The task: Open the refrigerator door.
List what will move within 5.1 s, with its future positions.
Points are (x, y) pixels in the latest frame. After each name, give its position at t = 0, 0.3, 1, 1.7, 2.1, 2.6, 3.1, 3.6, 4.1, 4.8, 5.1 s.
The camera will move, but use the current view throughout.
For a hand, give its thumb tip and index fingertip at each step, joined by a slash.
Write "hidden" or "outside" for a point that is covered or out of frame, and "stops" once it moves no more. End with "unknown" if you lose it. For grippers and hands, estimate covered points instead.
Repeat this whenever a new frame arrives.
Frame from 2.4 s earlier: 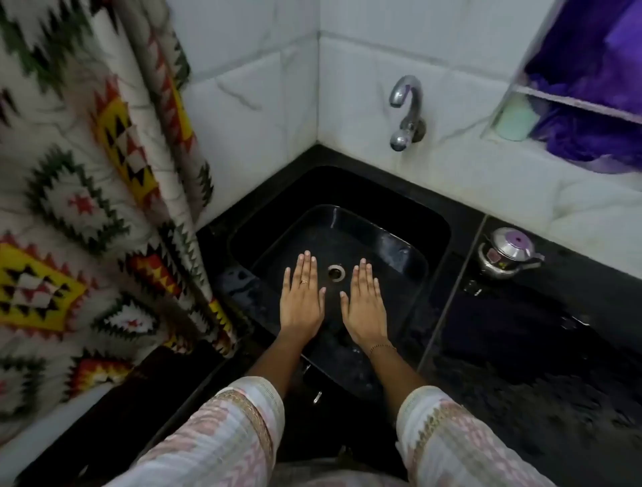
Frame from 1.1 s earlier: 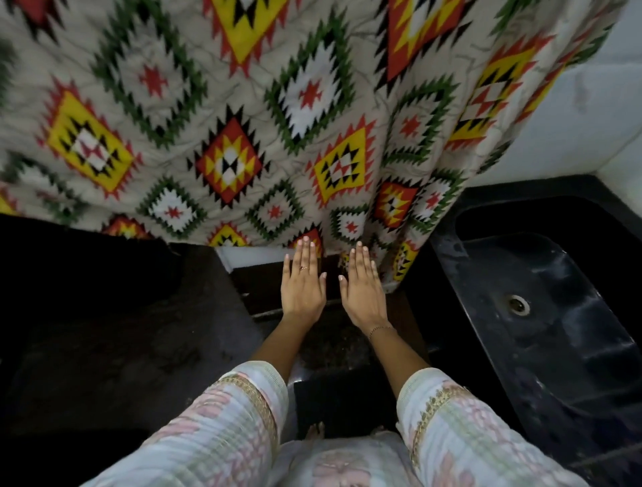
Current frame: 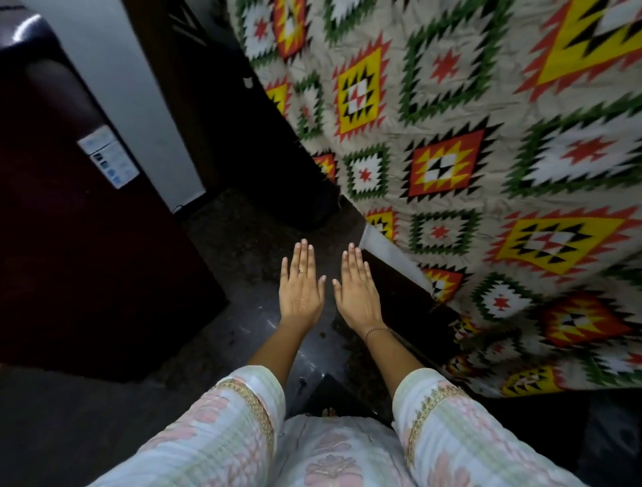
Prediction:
maroon refrigerator door: (85, 231) (85, 231) (85, 231) (85, 231) (85, 231) (48, 195) (41, 194) (29, 219) (33, 249) (53, 252) (88, 253)
left hand: (321, 273)/(303, 247) (276, 280)/(253, 256) (118, 305)/(93, 282) outside outside outside outside outside outside outside (10, 362)/outside
right hand: (336, 276)/(350, 250) (291, 280)/(298, 250) (129, 301)/(137, 268) outside outside outside outside outside outside outside/(10, 325) (71, 338)/(92, 288)

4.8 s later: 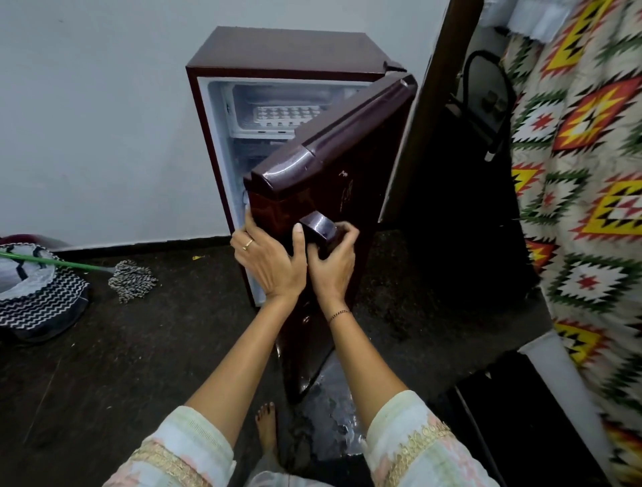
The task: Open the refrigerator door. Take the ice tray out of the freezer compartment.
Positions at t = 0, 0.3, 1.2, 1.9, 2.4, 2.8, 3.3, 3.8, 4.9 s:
maroon refrigerator door: (331, 206) (352, 218) (419, 231) (448, 233) (445, 232) (439, 238) (448, 225) stops
left hand: (296, 221)/(250, 210) (352, 245)/(308, 233) (487, 247)/(486, 209) (596, 240)/(607, 200) (615, 230)/(623, 193) (582, 212)/(592, 179) (448, 202)/(448, 170) (342, 180)/(340, 152) (292, 131)/(283, 113)
right hand: (309, 242)/(331, 229) (364, 255)/(387, 235) (503, 216)/(516, 212) outside outside (632, 200)/outside (462, 203)/(487, 177) (360, 185)/(374, 167) (305, 134)/(314, 121)

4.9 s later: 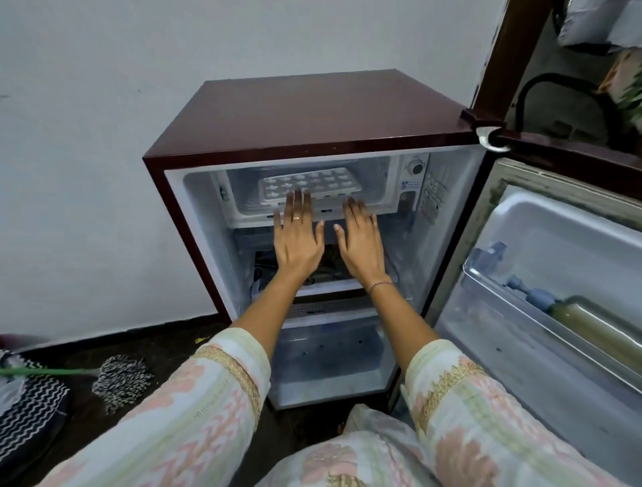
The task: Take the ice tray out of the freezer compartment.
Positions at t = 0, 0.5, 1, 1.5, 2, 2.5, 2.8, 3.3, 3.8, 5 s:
white ice tray: (309, 185) (315, 184) (307, 188) (310, 197) (313, 237) (341, 305) (370, 355) outside outside hidden
left hand: (318, 221)/(302, 195) (278, 179)/(251, 175) (263, 188)/(256, 193) (256, 197)/(256, 199) (243, 235)/(246, 236) (252, 305)/(256, 297) (276, 350)/(282, 338) outside/(406, 465) outside unknown
right hand: (338, 224)/(348, 202) (354, 171)/(369, 163) (353, 179)/(351, 187) (361, 181)/(357, 194) (374, 219)/(374, 228) (421, 300)/(417, 303) (468, 363)/(463, 364) outside outside unknown

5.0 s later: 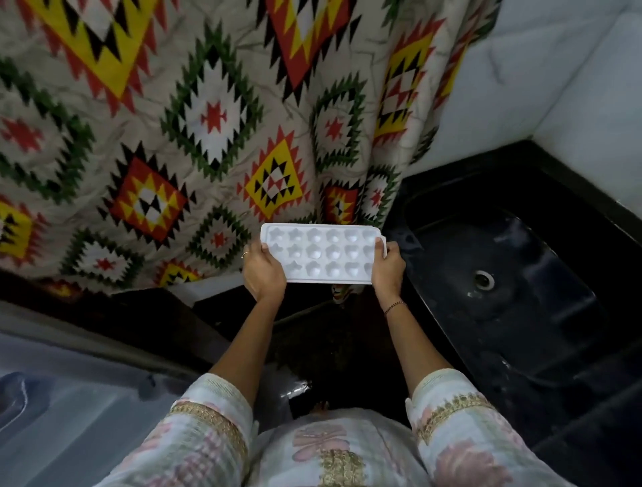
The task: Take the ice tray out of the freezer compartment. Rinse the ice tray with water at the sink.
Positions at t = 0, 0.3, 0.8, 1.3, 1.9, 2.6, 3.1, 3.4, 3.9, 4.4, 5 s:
white ice tray: (323, 253) (356, 245) (424, 244) (509, 245) (562, 240) (540, 178) (540, 170) (542, 172) (545, 176) (549, 178) (560, 171)
left hand: (260, 244)/(258, 242) (297, 225)/(297, 224) (371, 212)/(367, 210) (456, 206)/(452, 201) (508, 197)/(491, 187) (566, 191)/(552, 189) (564, 178)/(548, 174) unknown
right hand: (379, 238)/(377, 253) (416, 240)/(412, 256) (491, 253)/(480, 269) (586, 266)/(569, 281) outside/(619, 290) (636, 201)/(636, 219) outside outside outside outside (629, 214)/(618, 198)

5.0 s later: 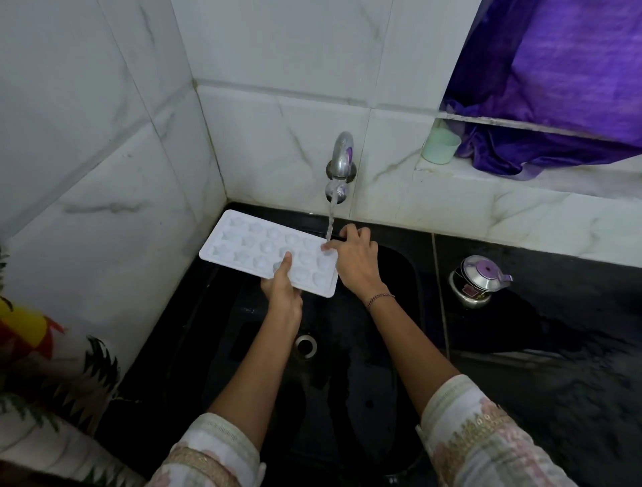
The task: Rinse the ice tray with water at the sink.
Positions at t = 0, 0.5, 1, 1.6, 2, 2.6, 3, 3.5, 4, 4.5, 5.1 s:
white ice tray: (271, 252) (273, 234) (283, 221) (288, 211) (292, 212) (288, 214) (299, 221) (295, 237) (304, 233) (320, 230) (324, 231)
left hand: (296, 254)/(283, 252) (296, 235)/(289, 235) (303, 222)/(298, 224) (308, 212)/(304, 217) (308, 214)/(305, 220) (309, 239)/(290, 229) (304, 248)/(287, 239) (307, 247)/(295, 244) (321, 262)/(301, 244) (329, 258)/(320, 242) (328, 259)/(323, 243)
right hand: (342, 253)/(325, 242) (341, 247)/(330, 230) (347, 253)/(330, 239) (339, 258)/(331, 242) (320, 262)/(328, 247) (317, 289)/(311, 260) (320, 286)/(316, 268) (330, 253)/(326, 249) (323, 254)/(325, 250) stops

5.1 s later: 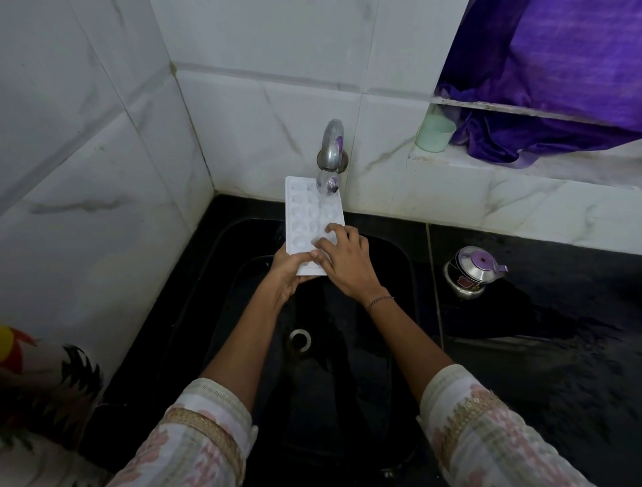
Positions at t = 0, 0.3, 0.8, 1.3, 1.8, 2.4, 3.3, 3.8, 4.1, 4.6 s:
white ice tray: (315, 225) (334, 229) (330, 228) (300, 227) (295, 227) (288, 247) (304, 246) (315, 243) (318, 247) (324, 248)
left hand: (320, 254)/(314, 237) (334, 257)/(332, 244) (330, 255)/(328, 244) (305, 264)/(291, 239) (290, 270)/(265, 229) (301, 280)/(276, 255) (315, 276)/(296, 252) (323, 274)/(306, 248) (324, 278)/(308, 254) (326, 280)/(316, 253)
right hand: (316, 249)/(317, 244) (318, 248)/(314, 246) (314, 251)/(313, 247) (297, 278)/(294, 255) (313, 282)/(309, 270) (326, 261)/(320, 253) (326, 257)/(315, 243) (327, 254)/(321, 244) (326, 255)/(320, 247) (319, 265)/(307, 247)

